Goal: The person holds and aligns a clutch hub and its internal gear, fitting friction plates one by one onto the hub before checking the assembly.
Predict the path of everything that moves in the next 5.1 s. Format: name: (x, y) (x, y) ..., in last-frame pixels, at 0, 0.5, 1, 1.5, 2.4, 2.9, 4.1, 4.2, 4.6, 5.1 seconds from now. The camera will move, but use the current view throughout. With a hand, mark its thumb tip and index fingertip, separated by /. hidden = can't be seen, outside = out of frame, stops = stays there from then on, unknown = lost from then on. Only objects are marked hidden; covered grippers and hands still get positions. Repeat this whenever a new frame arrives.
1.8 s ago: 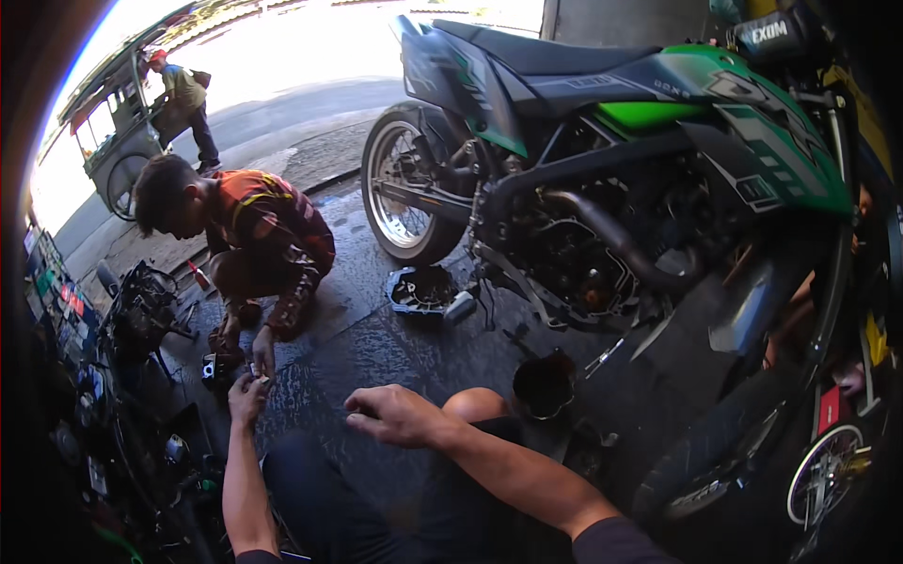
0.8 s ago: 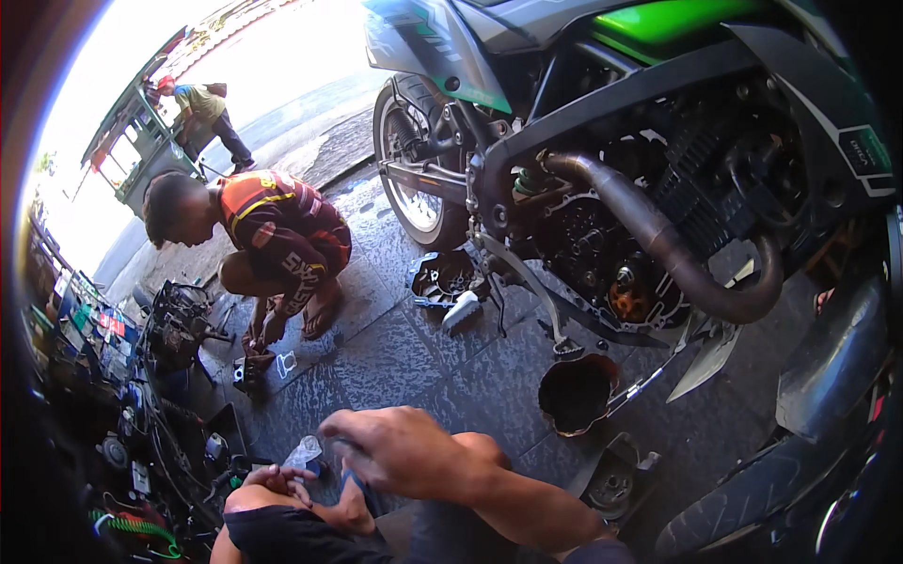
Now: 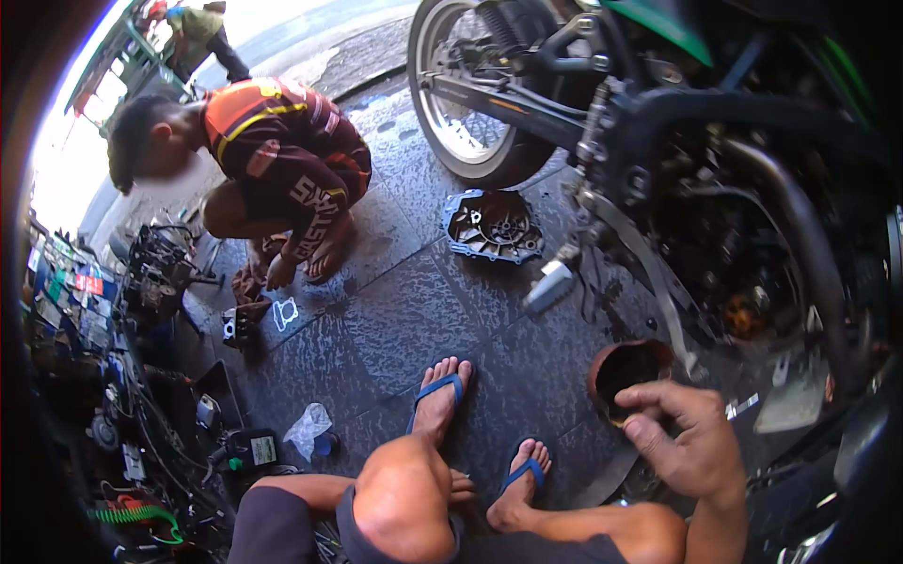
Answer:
clutch basket with ring gear: (643, 475) (643, 475) (643, 475) (643, 475) (671, 510) (686, 419) (660, 362) (643, 336) (501, 257) (439, 328)
left hand: (443, 465)/(459, 475) (401, 456)/(401, 445) (421, 396)/(423, 397) (407, 396)/(408, 410) (506, 360)/(524, 353) (679, 364)/(661, 354) (648, 310)/(643, 312) (628, 288)/(629, 289) (467, 206)/(473, 179) (412, 270)/(411, 264)
right hand: (623, 428)/(622, 401) (511, 405)/(503, 374) (589, 524)/(590, 519) (606, 489)/(640, 485) (687, 533)/(689, 504) (763, 421)/(690, 370) (676, 403)/(700, 367) (691, 422)/(705, 380) (629, 425)/(639, 402) (624, 403)/(638, 377)

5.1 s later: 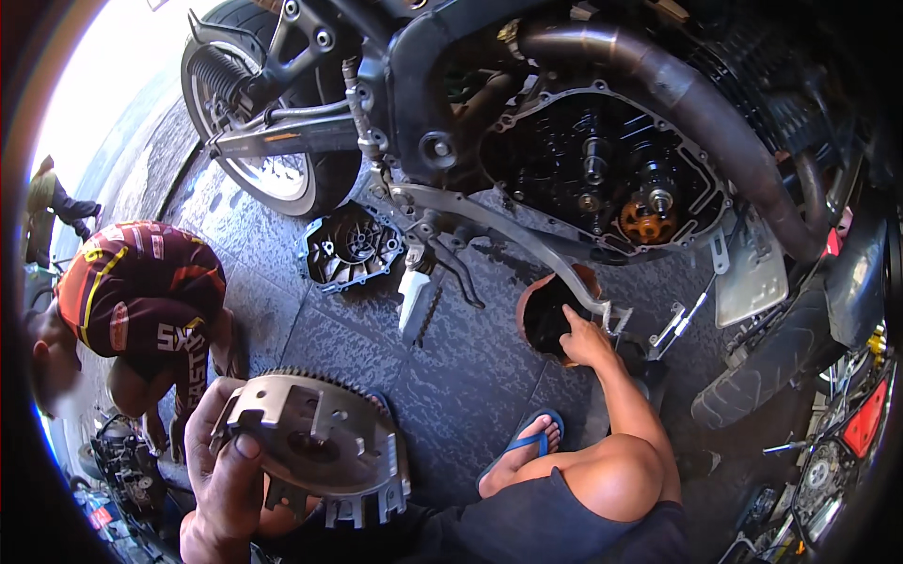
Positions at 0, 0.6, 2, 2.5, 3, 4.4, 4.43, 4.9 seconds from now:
clutch basket with ring gear: (316, 443) (302, 434) (326, 466) (350, 393) (345, 396) (265, 353) (269, 355) (393, 323)
left hand: (241, 440)/(255, 399) (241, 431)/(255, 387) (298, 440)/(309, 411) (338, 395)/(326, 361) (347, 407)/(308, 351) (269, 361)/(255, 330) (272, 363)/(257, 331) (370, 336)/(347, 291)
right hand: (567, 337)/(566, 303) (562, 339)/(551, 319) (624, 219)/(629, 147) (451, 506)/(402, 410) (395, 474)/(383, 390) (387, 449)/(352, 374) (387, 451)/(352, 379) (417, 501)/(387, 437)

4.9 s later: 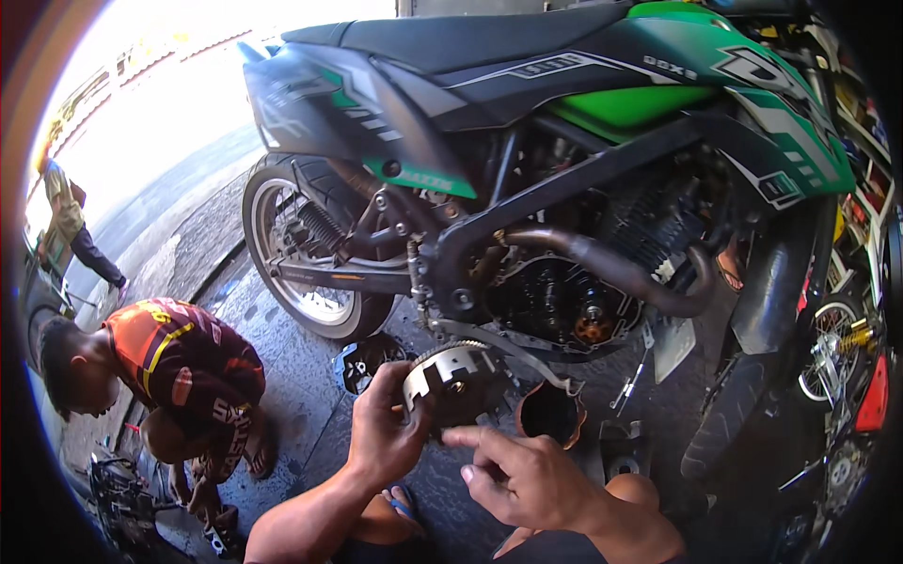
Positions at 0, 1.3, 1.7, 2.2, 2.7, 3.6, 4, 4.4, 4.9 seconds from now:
clutch basket with ring gear: (456, 384) (546, 307) (547, 308) (550, 306) (551, 303) (550, 299) (563, 300) stops
left hand: (439, 394)/(426, 371) (531, 299)/(530, 273) (526, 300)/(516, 260) (527, 297)/(517, 256) (523, 291)/(515, 260) (520, 288)/(512, 252) (484, 318)/(476, 301) (377, 457)/(379, 428) (370, 456)/(374, 437)
right hand: (469, 476)/(454, 438) (571, 332)/(568, 361) (571, 332)/(569, 361) (564, 334)/(572, 357) (569, 334)/(569, 353) (570, 329)/(571, 344) (692, 401)/(681, 400) (612, 540)/(616, 538) (612, 522)/(616, 519)

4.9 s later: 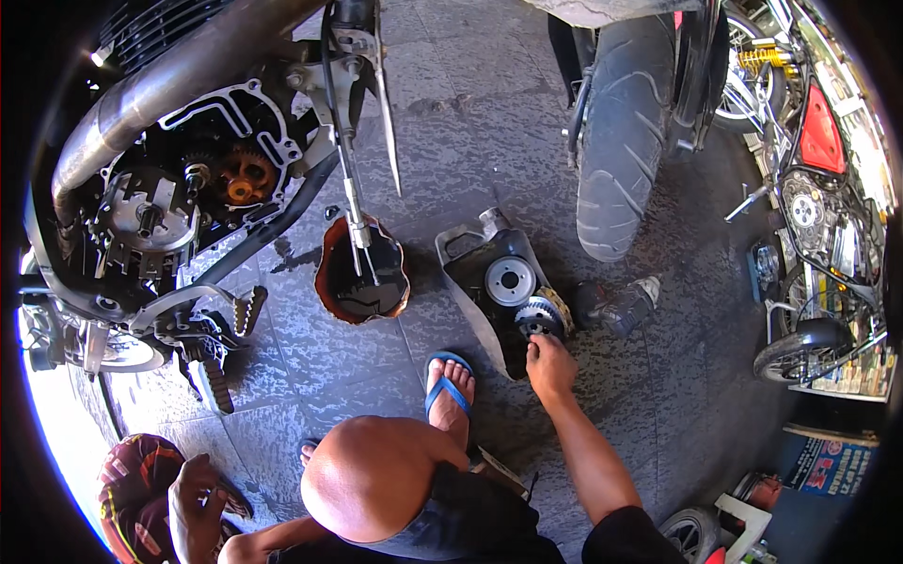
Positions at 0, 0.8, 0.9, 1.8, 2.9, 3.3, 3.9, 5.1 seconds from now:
small metal washer: hidden hidden hidden hidden hidden hidden (357, 280) (197, 187)
left hand: (220, 496)/(210, 474) (342, 432)/(336, 425) (365, 418)/(356, 414) (469, 344)/(456, 358) (474, 341)/(462, 354) (482, 339)/(476, 348) (492, 322)/(484, 332) (451, 323)/(453, 324)
right hand: (530, 344)/(534, 337) (470, 380)/(480, 350) (470, 382)/(481, 351) (502, 355)/(511, 345) (506, 348)/(498, 343) (506, 339)/(502, 331) (354, 302)/(367, 291) (205, 202)/(197, 176)

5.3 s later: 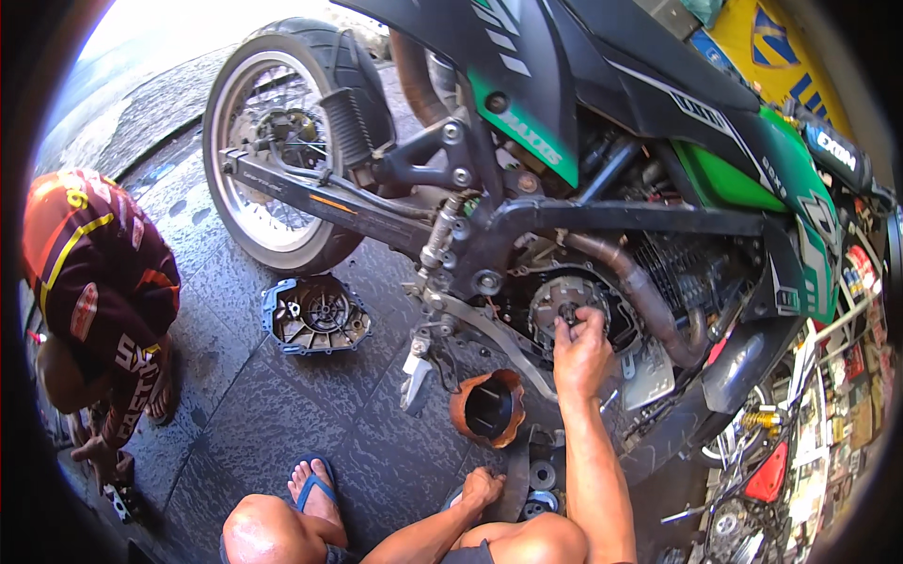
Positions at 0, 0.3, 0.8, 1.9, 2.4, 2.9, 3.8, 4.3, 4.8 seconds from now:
silver splined clutch hub: (540, 506) (540, 506) (540, 506) (540, 503) (537, 502) (498, 488) (492, 466) (473, 480) (393, 507)
stack of clutch friction plates: (566, 498) (566, 498) (566, 498) (566, 498) (566, 498) hidden hidden (613, 479) (476, 479)
left hand: (503, 474)/(491, 477) (457, 456)/(454, 463) (433, 439)/(429, 449) (447, 467)/(442, 472) (452, 468)/(447, 474) (482, 457)/(505, 473) (456, 435)/(509, 438) (426, 448)/(501, 433) (336, 476)/(423, 453)
right hand: (561, 323)/(580, 315) (595, 425)/(605, 418) (528, 517)/(540, 505) (522, 513)/(531, 509) (524, 510)/(538, 493) (489, 505)/(514, 475) (532, 489)/(530, 492) (637, 478)/(624, 474) (508, 465)/(498, 435)

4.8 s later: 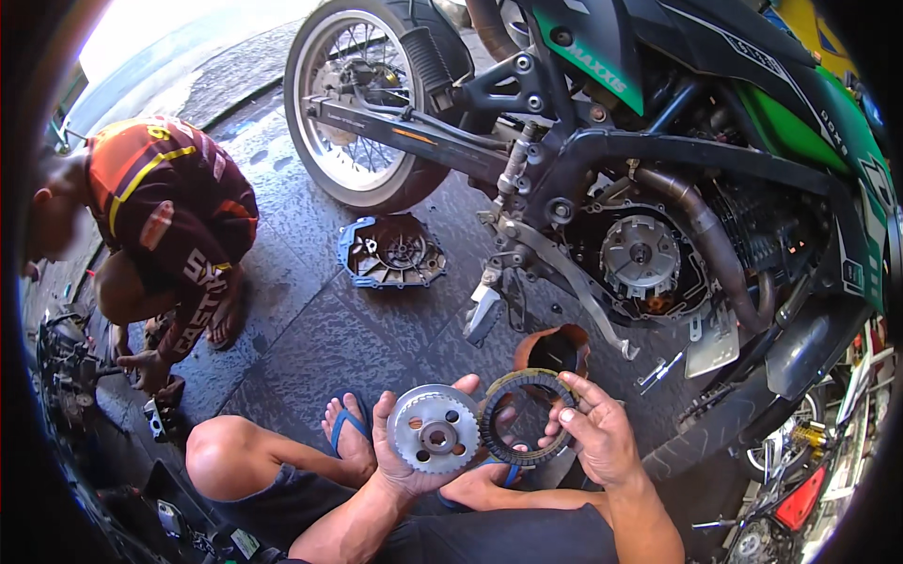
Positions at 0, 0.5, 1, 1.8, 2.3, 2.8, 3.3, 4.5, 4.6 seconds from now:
silver splined clutch hub: (435, 430) (452, 404) (423, 394) (438, 408) (440, 403) (440, 401) (453, 411) (478, 426) (478, 427)
stack of clutch friction plates: (528, 417) (569, 401) (498, 364) (491, 318) (489, 311) (481, 310) stops
single clutch friction plate: hidden hidden hidden hidden hidden (459, 397) (449, 408) (475, 425) (475, 425)
left hand: (384, 389)/(479, 382) (400, 375)/(471, 365) (360, 374)/(431, 348) (385, 388)/(446, 369) (386, 382)/(447, 365) (385, 377)/(454, 358) (393, 375)/(477, 362) (434, 385)/(495, 386) (435, 384)/(495, 387)
right hand: (564, 410)/(559, 379) (600, 398)/(597, 370) (510, 366)/(512, 337) (507, 325)/(515, 307) (513, 330)/(520, 323) (466, 446)/(475, 428) (483, 454)/(489, 431) (487, 477)/(486, 380) (487, 478)/(484, 381)

